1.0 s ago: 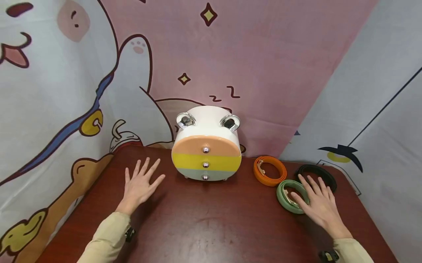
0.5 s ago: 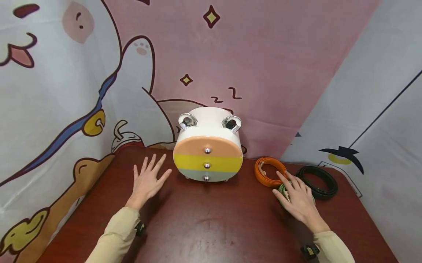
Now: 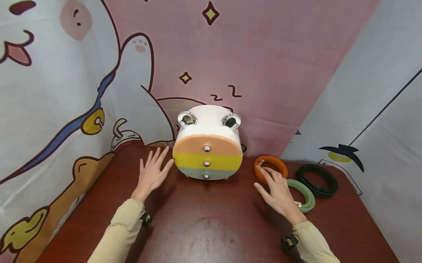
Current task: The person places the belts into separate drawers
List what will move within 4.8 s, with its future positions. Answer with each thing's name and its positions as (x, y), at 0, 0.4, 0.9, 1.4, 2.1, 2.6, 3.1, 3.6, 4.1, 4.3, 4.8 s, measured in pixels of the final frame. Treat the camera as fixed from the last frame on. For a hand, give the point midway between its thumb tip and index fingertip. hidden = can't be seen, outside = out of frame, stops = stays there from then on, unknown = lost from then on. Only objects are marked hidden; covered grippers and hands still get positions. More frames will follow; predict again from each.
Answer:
left hand: (175, 154) (176, 146) (179, 134) unknown
right hand: (261, 176) (251, 172) (238, 167) (229, 161) (218, 156) (212, 151) (211, 150) (210, 150) (210, 153) (209, 155) (210, 160)

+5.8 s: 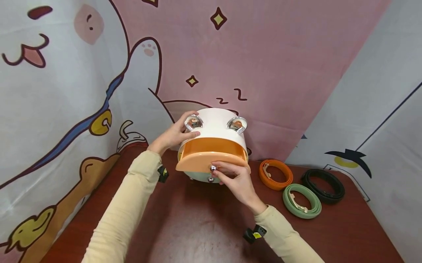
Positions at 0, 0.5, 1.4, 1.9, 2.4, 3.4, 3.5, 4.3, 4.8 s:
peach-orange drawer: (213, 156) (213, 157) (213, 161) (212, 163) stops
right hand: (218, 169) (218, 173) (218, 179) (216, 184) (217, 186) (251, 186) (254, 187) (276, 185) (290, 188)

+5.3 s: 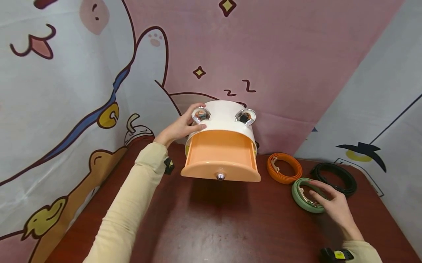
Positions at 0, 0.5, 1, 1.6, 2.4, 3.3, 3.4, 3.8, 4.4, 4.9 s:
coiled green belt: (310, 195) (310, 195) (311, 195) (304, 199) (297, 202) (283, 199) (283, 198) (286, 191) (288, 185) (290, 175)
right hand: (315, 186) (328, 188) (330, 193) (321, 194) (310, 194) (297, 189) (297, 188) (301, 182) (304, 175) (305, 166)

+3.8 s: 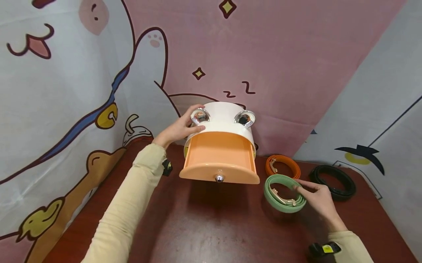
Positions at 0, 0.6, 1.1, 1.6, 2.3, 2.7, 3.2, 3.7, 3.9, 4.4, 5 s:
coiled green belt: (285, 194) (287, 188) (289, 178) (289, 172) (281, 166) (273, 163) (264, 157) (252, 153) (246, 153) (239, 150) (233, 149)
right hand: (300, 184) (303, 177) (304, 168) (304, 161) (295, 153) (287, 151) (277, 147) (266, 145) (260, 145) (255, 144) (251, 142)

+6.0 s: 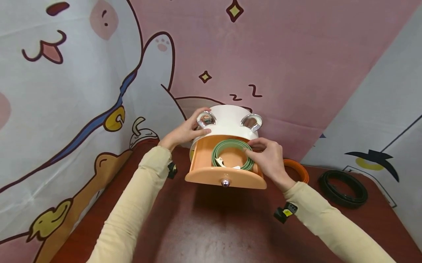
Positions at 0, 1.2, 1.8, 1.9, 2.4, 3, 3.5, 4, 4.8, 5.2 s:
right hand: (251, 147) (252, 148) (258, 149) (259, 150) (261, 157) (259, 167) (252, 179) (239, 190) (227, 196) (224, 192)

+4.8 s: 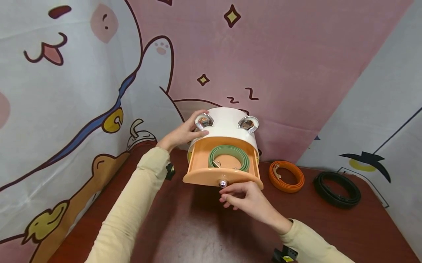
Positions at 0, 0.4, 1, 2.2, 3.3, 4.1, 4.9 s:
peach-orange drawer: (223, 171) (223, 172) (223, 165) (223, 157) (224, 150) (223, 146) (224, 146)
right hand: (225, 196) (222, 192) (222, 183) (223, 172) (225, 161) (224, 156) (226, 159)

